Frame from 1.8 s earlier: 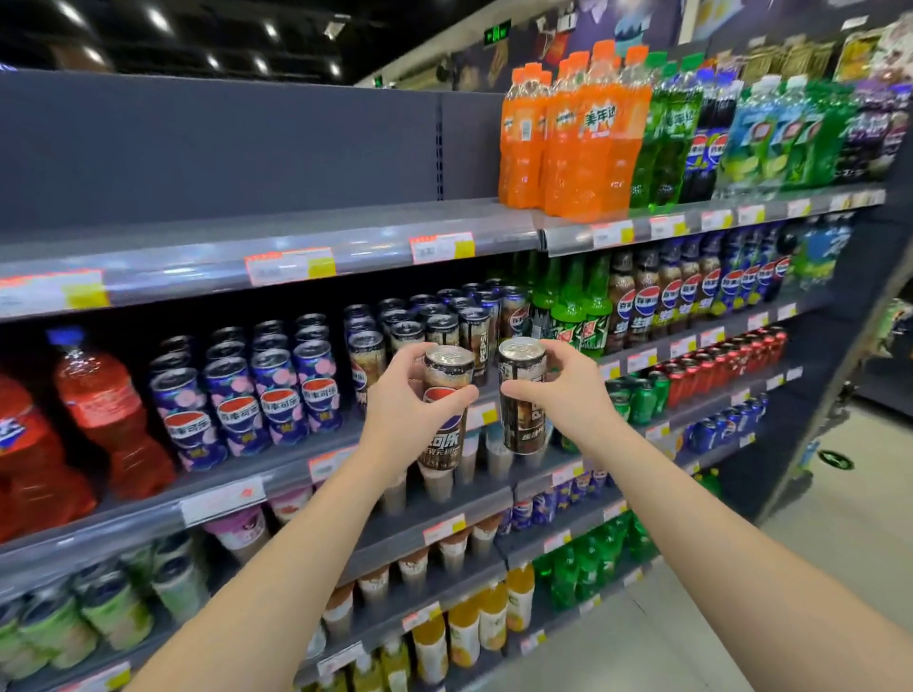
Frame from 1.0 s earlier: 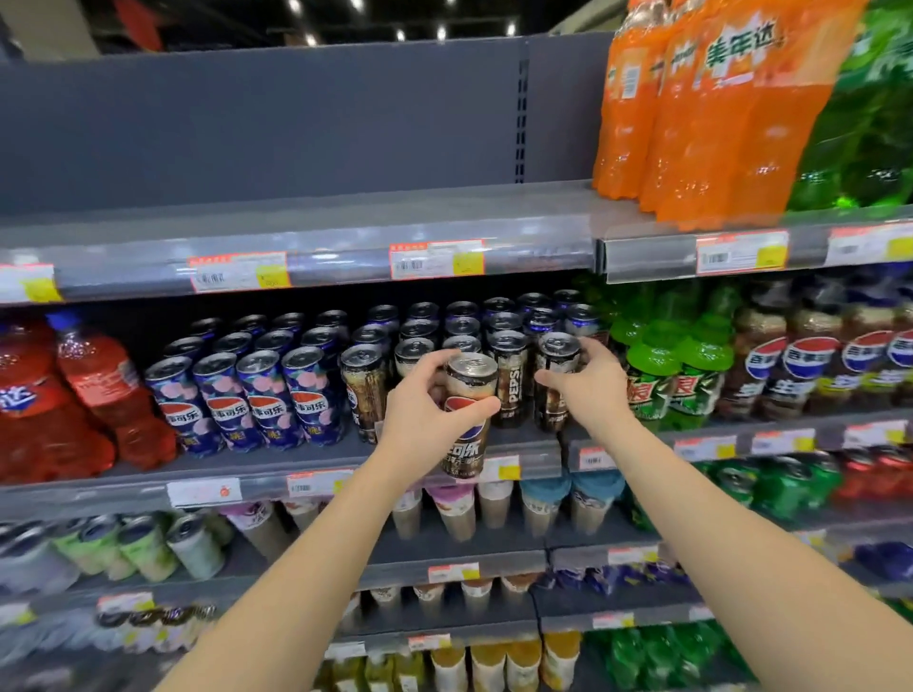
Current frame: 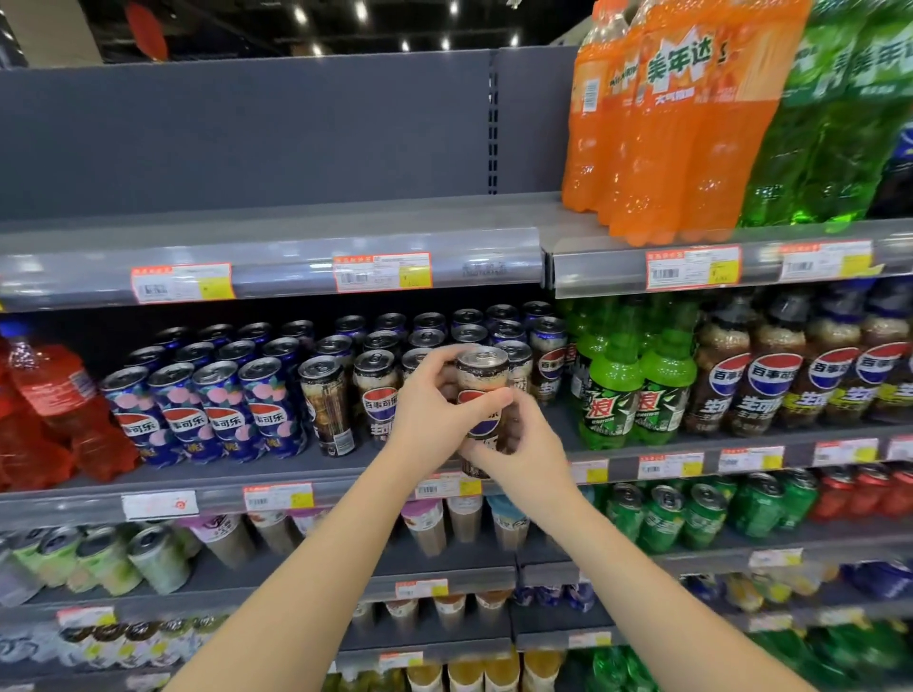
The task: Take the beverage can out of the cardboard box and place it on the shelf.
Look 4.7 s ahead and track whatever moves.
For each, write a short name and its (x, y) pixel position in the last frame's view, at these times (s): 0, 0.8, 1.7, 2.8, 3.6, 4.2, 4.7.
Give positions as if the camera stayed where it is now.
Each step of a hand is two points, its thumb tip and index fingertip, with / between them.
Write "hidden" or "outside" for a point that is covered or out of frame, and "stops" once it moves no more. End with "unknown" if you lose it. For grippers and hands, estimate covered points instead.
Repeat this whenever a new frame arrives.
black and gold Pepsi can: (482, 407) (549, 393) (554, 388) (551, 397) stops
black and gold Pepsi can: (515, 368) (515, 368) (515, 368) (515, 368) (519, 394) stops
left hand: (506, 396)/(475, 347) (453, 378)/(443, 354) (461, 373)/(459, 351) (487, 367)/(470, 335) (486, 371)/(466, 334) (472, 377)/(479, 340) (470, 380)/(472, 335)
right hand: (461, 441)/(484, 392) (534, 410)/(569, 383) (544, 408)/(570, 380) (545, 385)/(552, 350) (498, 376)/(508, 333) (503, 367)/(515, 343) (498, 374)/(509, 346)

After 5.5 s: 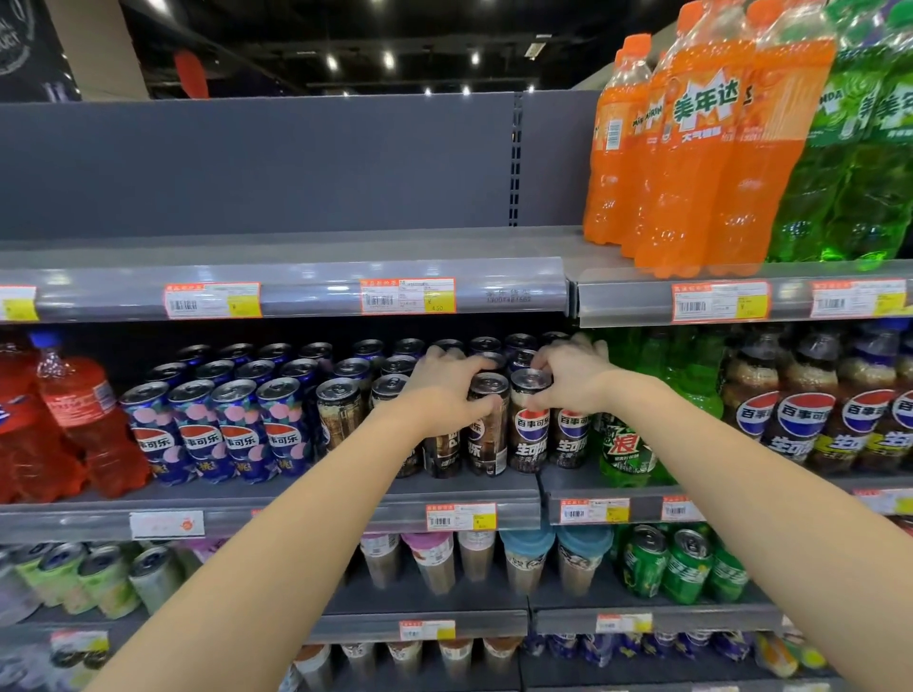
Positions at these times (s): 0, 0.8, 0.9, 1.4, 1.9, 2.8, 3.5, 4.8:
black and gold Pepsi can: (529, 419) (525, 419) (527, 420) (522, 422) (490, 413) stops
black and gold Pepsi can: (486, 424) (484, 421) (486, 422) (463, 425) stops
black and gold Pepsi can: (442, 447) (442, 447) (442, 447) (440, 424) (436, 433) (438, 428) (433, 430) (429, 452)
black and gold Pepsi can: (395, 417) (395, 417) (395, 417) (395, 417) (368, 425) (346, 426) (337, 436) (334, 434)
black and gold Pepsi can: (341, 415) (341, 415) (341, 415) (341, 415) (341, 415) (341, 415) (341, 415) (325, 432)
left hand: (499, 398)/(494, 361) (501, 402)/(476, 373) (502, 403)/(476, 374) (452, 409)/(445, 354) (407, 402)/(395, 373) (406, 404)/(397, 379) (406, 403)/(395, 380) (340, 413)/(357, 379)
right hand: (522, 401)/(535, 370) (524, 402)/(535, 368) (527, 404)/(535, 369) (512, 408)/(525, 350) (399, 407)/(446, 362) (418, 400)/(437, 375) (413, 398)/(449, 365) (372, 396)/(384, 363)

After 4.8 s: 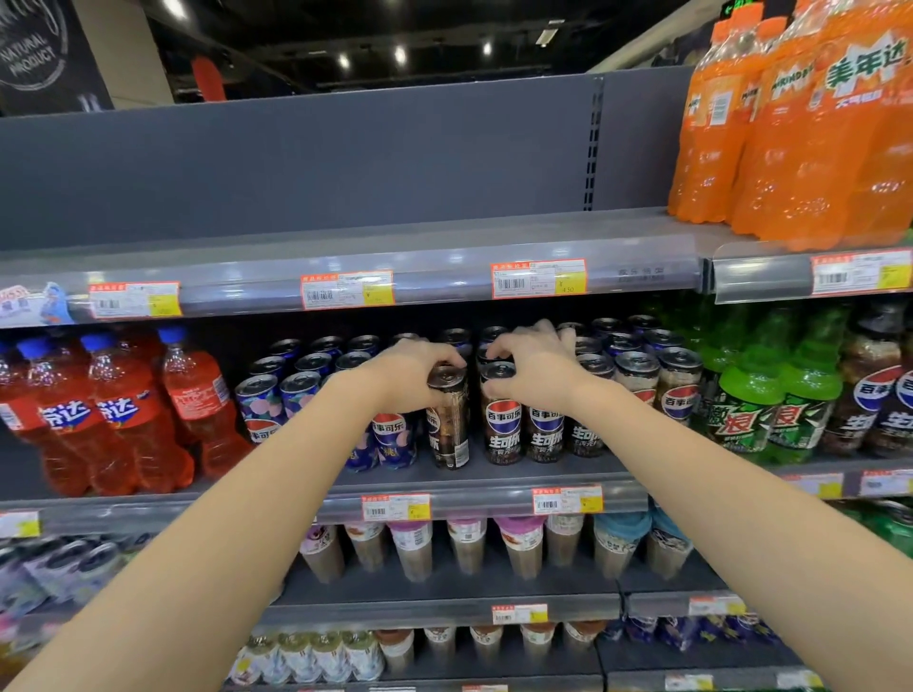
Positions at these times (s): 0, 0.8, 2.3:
black and gold Pepsi can: (501, 414) (496, 423) (472, 439)
left hand: (449, 400)/(459, 366) (470, 396)/(476, 362) (464, 399)/(455, 365)
right hand: (483, 381)/(488, 350) (494, 396)/(483, 359) (497, 389)/(485, 366)

